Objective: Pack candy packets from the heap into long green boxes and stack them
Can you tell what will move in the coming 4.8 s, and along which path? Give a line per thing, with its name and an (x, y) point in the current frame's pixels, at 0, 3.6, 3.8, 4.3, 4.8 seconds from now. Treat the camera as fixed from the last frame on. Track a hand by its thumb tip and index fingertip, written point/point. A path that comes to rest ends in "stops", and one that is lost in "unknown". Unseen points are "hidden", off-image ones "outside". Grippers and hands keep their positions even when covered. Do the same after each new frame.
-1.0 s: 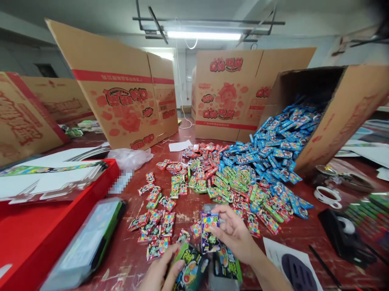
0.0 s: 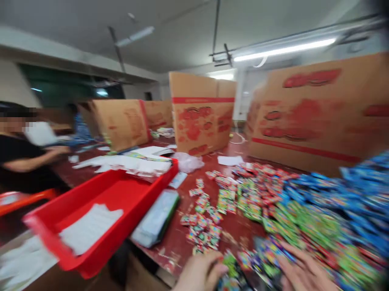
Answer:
green printed candy pouch: (231, 276) (261, 270) outside outside outside
blue candy packet: hidden outside (323, 273) (268, 266) (266, 266)
left hand: (229, 268)/(229, 266) (247, 246)/(246, 252) (255, 262)/(257, 269) (248, 284)/(253, 287) (249, 283)/(255, 287)
right hand: (277, 257)/(277, 241) outside (348, 286)/(339, 274) (271, 267)/(267, 255) (276, 269)/(271, 259)

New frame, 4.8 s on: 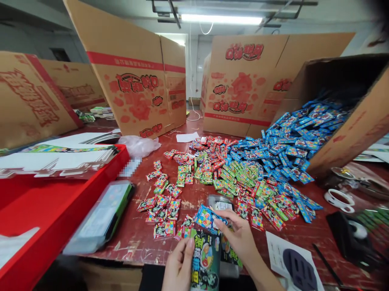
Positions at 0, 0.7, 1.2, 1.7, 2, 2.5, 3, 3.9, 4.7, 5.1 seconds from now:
green printed candy pouch: (205, 262) (190, 277) (193, 267) (197, 268) (198, 284) (198, 280) (199, 207) stops
blue candy packet: (209, 220) (190, 244) hidden hidden hidden hidden hidden hidden hidden hidden
dark purple round slotted weight: (300, 271) (300, 271) (300, 271) (300, 271) (300, 271) (300, 271) (298, 259) (339, 239) stops
white sticker sheet: (291, 259) (291, 259) (291, 259) (291, 259) (291, 259) (291, 259) (291, 259) (299, 250) (308, 263) (308, 269)
left hand: (195, 241)/(201, 239) (184, 253)/(179, 234) (189, 251)/(184, 243) unknown
right hand: (216, 219)/(213, 213) (194, 247)/(192, 239) (198, 243)/(196, 244) (197, 240)/(195, 237) (204, 240)/(202, 240) (201, 232)/(200, 233) (294, 260)/(309, 250) (319, 245)/(316, 246) (319, 245)/(323, 253) (319, 245)/(324, 257)

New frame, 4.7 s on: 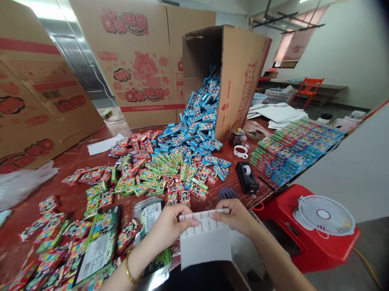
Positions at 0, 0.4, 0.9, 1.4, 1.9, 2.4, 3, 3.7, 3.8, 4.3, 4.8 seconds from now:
dark purple round slotted weight: (228, 195) (228, 195) (228, 195) (228, 195) (228, 195) (228, 195) (228, 197) (211, 227) stops
white sticker sheet: (205, 238) (203, 246) (205, 253) (203, 248) (204, 247) (207, 236) stops
left hand: (199, 220)/(194, 221) (195, 218)/(190, 225) (189, 217)/(180, 232) (189, 217)/(184, 230) (189, 216)/(181, 230) (188, 220)/(191, 221) (209, 243)/(207, 225) (205, 239)/(204, 224) (206, 240)/(206, 224) (207, 243)/(211, 224) (208, 244)/(210, 226)
right hand: (211, 215)/(218, 218) (210, 216)/(217, 222) (212, 215)/(219, 224) (216, 213)/(220, 220) (216, 211)/(219, 217) (216, 210)/(219, 219) (230, 202)/(232, 197) (218, 239)/(216, 227) (216, 235)/(216, 225) (217, 206)/(217, 210) (214, 210)/(210, 193)

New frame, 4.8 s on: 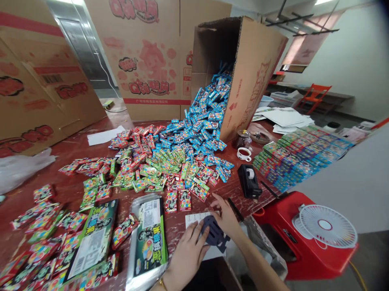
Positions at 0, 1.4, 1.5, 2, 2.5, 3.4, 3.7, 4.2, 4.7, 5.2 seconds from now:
green printed candy pouch: (94, 240) (87, 251) (96, 243) (74, 289) outside outside outside outside outside outside
dark purple round slotted weight: (213, 231) (214, 239) stops
left hand: (206, 247)/(210, 229) (116, 239)/(85, 232) (110, 239)/(72, 235) outside outside outside outside outside outside outside
right hand: (215, 213)/(211, 195) (166, 264)/(178, 231) (148, 274)/(160, 239) (96, 245)/(135, 205) outside/(106, 235) outside/(100, 265) outside/(73, 269) outside/(118, 271) outside/(122, 263) outside/(97, 274)

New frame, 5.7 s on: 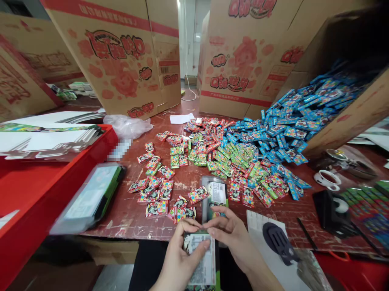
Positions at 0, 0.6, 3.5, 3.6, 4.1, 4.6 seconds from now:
green printed candy pouch: (216, 202) (216, 202) (216, 202) (216, 202) (219, 210) (217, 225)
left hand: (205, 239)/(196, 233) (199, 227)/(199, 230) (220, 224)/(222, 216) (219, 230)/(224, 219) (212, 224)/(212, 202) (222, 204)/(229, 204)
right hand: (207, 232)/(210, 213) (203, 221)/(209, 225) (265, 198)/(259, 198) (232, 195)/(228, 194) (213, 190)/(218, 189) (235, 198)/(238, 193)

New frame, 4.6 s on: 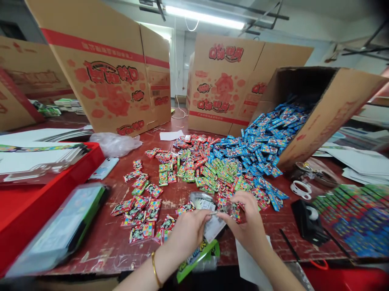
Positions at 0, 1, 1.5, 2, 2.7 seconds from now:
green printed candy pouch: (204, 242) (189, 236) (185, 230) (180, 221) (164, 228)
left hand: (208, 219)/(215, 219) (191, 222)/(188, 238) (193, 203)/(190, 213) (179, 206)/(183, 207) (154, 233)/(149, 218)
right hand: (219, 213)/(222, 207) (207, 222)/(211, 202) (192, 223)/(200, 230) (184, 252)/(183, 243) (179, 245)/(177, 233)

